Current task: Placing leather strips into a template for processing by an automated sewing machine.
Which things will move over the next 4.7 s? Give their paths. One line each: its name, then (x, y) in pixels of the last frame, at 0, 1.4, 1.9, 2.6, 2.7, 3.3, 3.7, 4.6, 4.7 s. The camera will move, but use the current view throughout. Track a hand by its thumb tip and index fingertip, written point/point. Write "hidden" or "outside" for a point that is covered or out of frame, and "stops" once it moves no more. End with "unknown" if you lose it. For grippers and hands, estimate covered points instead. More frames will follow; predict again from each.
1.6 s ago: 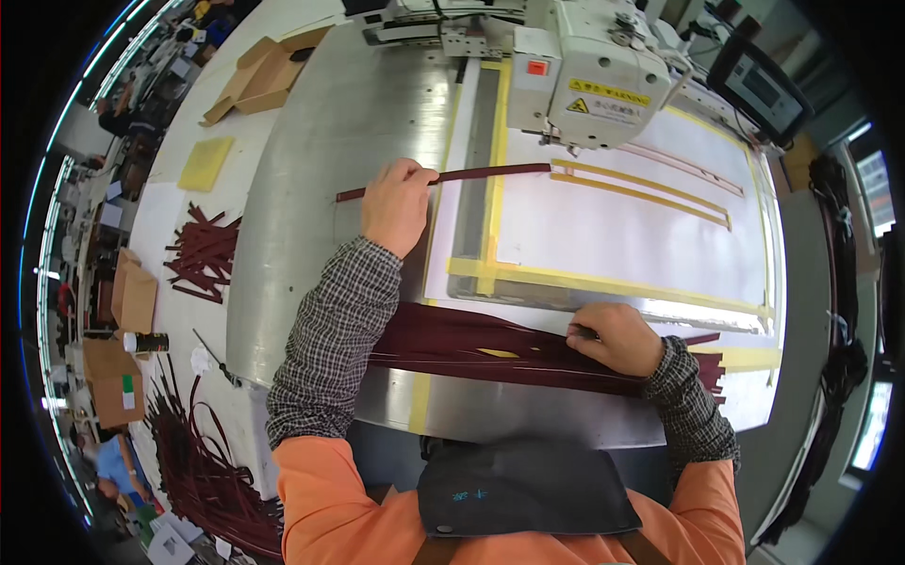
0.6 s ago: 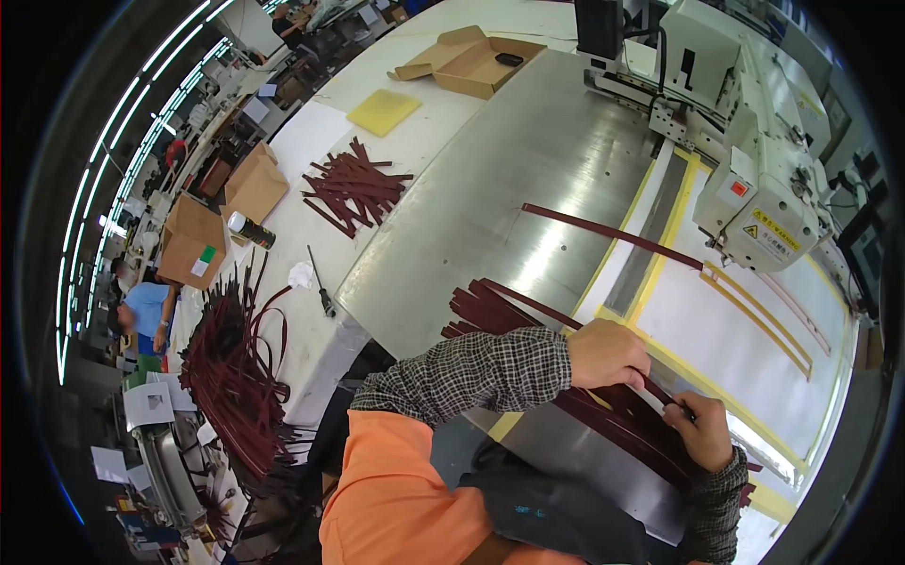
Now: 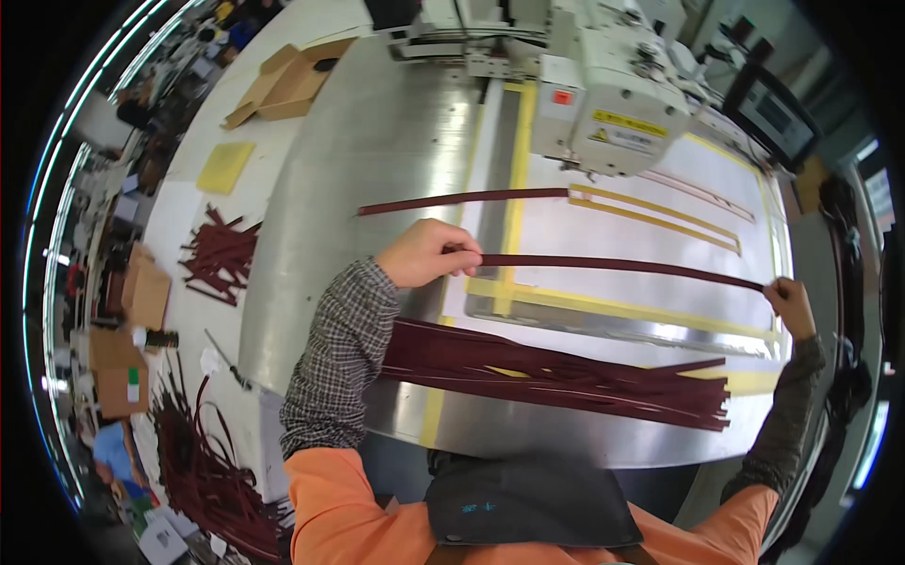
long maroon leather strip: (622, 264) (688, 285) (684, 282) (690, 280) (699, 274) (705, 265) (701, 263) (700, 245) (698, 228)
small black thread snips: hidden (589, 267) (590, 272) (604, 255) (616, 212) (606, 198) (601, 200) (634, 215) (697, 231)
left hand: (476, 260)/(476, 263) (547, 251)/(548, 238) (555, 262)/(558, 253) (564, 252)/(563, 247) (565, 232)/(565, 223) (567, 216)/(571, 205) stops
right hand: (765, 288)/(772, 302) (571, 265)/(573, 256) (572, 269)/(573, 261) (584, 251)/(587, 250) (595, 217)/(601, 224) (588, 199)/(595, 199) (585, 201)/(596, 203) (631, 222)/(637, 214) (694, 234)/(699, 227)

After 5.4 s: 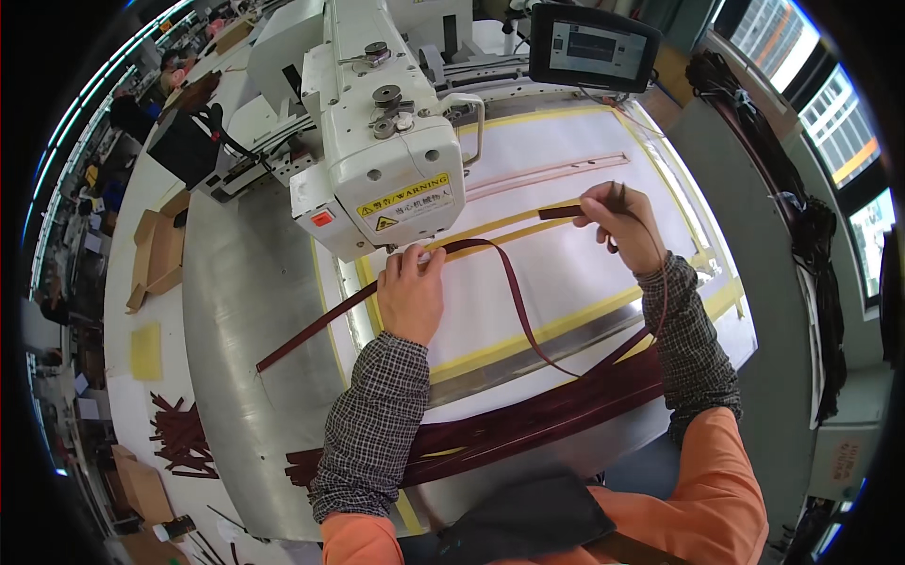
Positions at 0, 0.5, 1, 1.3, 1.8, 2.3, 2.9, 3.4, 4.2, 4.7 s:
long maroon leather strip: (577, 376) (560, 389) (574, 390) (570, 391) (554, 402) (569, 389) (529, 368) (523, 226) (524, 226) (507, 231)
small black thread snips: (617, 198) (519, 211) (487, 229) (493, 227) (500, 227) (505, 227) (524, 216) (628, 195) (617, 227) (591, 224)
right hand: (596, 195)/(592, 201) (498, 220)/(508, 229) (474, 235)/(489, 236) (481, 239)/(496, 238) (480, 237)/(494, 239) (486, 237)/(501, 241) (510, 230)/(526, 221) (608, 204)/(620, 203) (612, 226)/(610, 204) (591, 227)/(594, 204)

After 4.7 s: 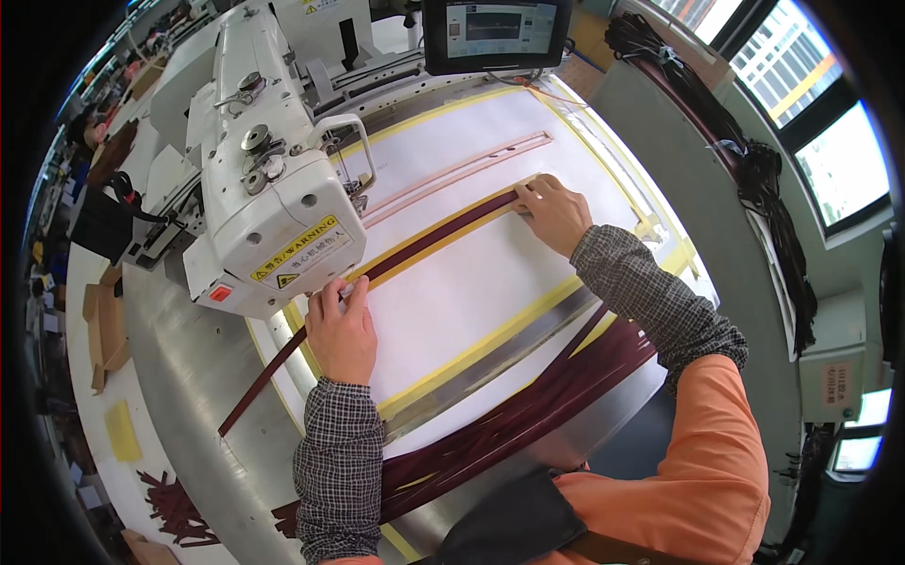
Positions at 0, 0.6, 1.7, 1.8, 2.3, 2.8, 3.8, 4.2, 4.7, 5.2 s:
long maroon leather strip: (433, 237) (452, 227) (448, 226) (447, 227) (436, 230) (418, 244) (367, 270) (350, 282) (328, 294) (300, 312)
small black thread snips: (522, 210) (386, 304) (389, 305) (391, 305) (411, 286) (412, 293) (402, 293) stops
left hand: (360, 306)/(361, 280) (364, 306)/(360, 278) (375, 309)/(353, 283) (377, 309)/(354, 281) (370, 305)/(350, 281) (361, 307)/(341, 290) (352, 311)/(334, 291) (363, 309)/(342, 286) stops
right hand: (523, 214)/(521, 189) (386, 299)/(380, 270) (386, 298)/(380, 265) (387, 298)/(380, 266) (399, 289)/(400, 253) (398, 293)/(401, 255) (389, 296)/(395, 256) stops

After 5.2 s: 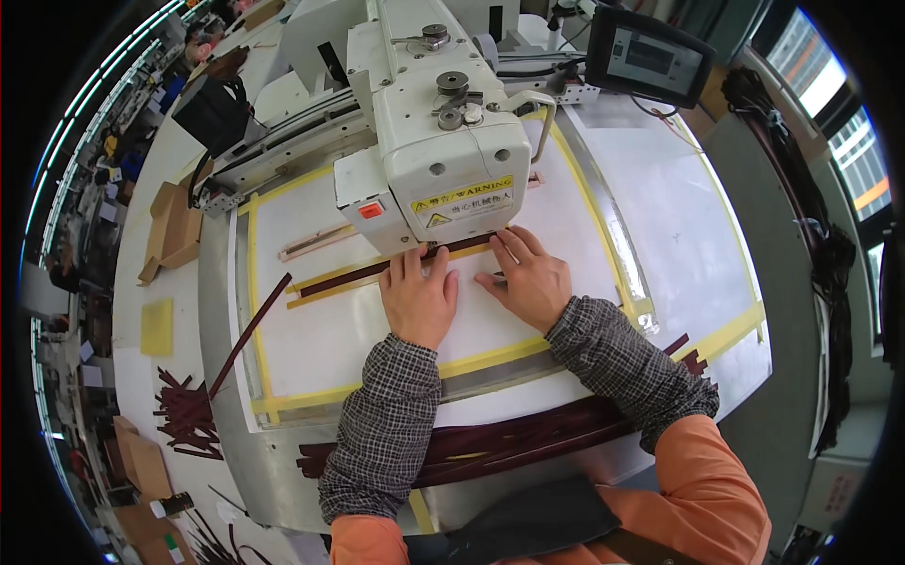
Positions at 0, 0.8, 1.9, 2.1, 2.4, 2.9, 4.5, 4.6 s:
long maroon leather strip: (396, 263) (371, 270) (414, 257) (413, 258) (411, 258) (462, 242) (527, 220) (525, 220)
small black thread snips: (498, 280) (479, 290) (516, 233) (519, 232) (519, 227) (573, 212) (507, 265) (510, 263)
left hand: (451, 275)/(444, 249) (436, 276)/(431, 253) (487, 253)/(480, 231) (484, 244)/(476, 243) (477, 250)/(472, 251) (460, 278)/(459, 275) (454, 268)/(445, 247) (452, 267)/(442, 248)
right hand: (481, 276)/(494, 240) (470, 287)/(473, 252) (519, 235)/(520, 218) (509, 242)/(507, 223) (513, 234)/(518, 221) (561, 216)/(568, 204) (496, 264)/(502, 231) (497, 263)/(505, 231)

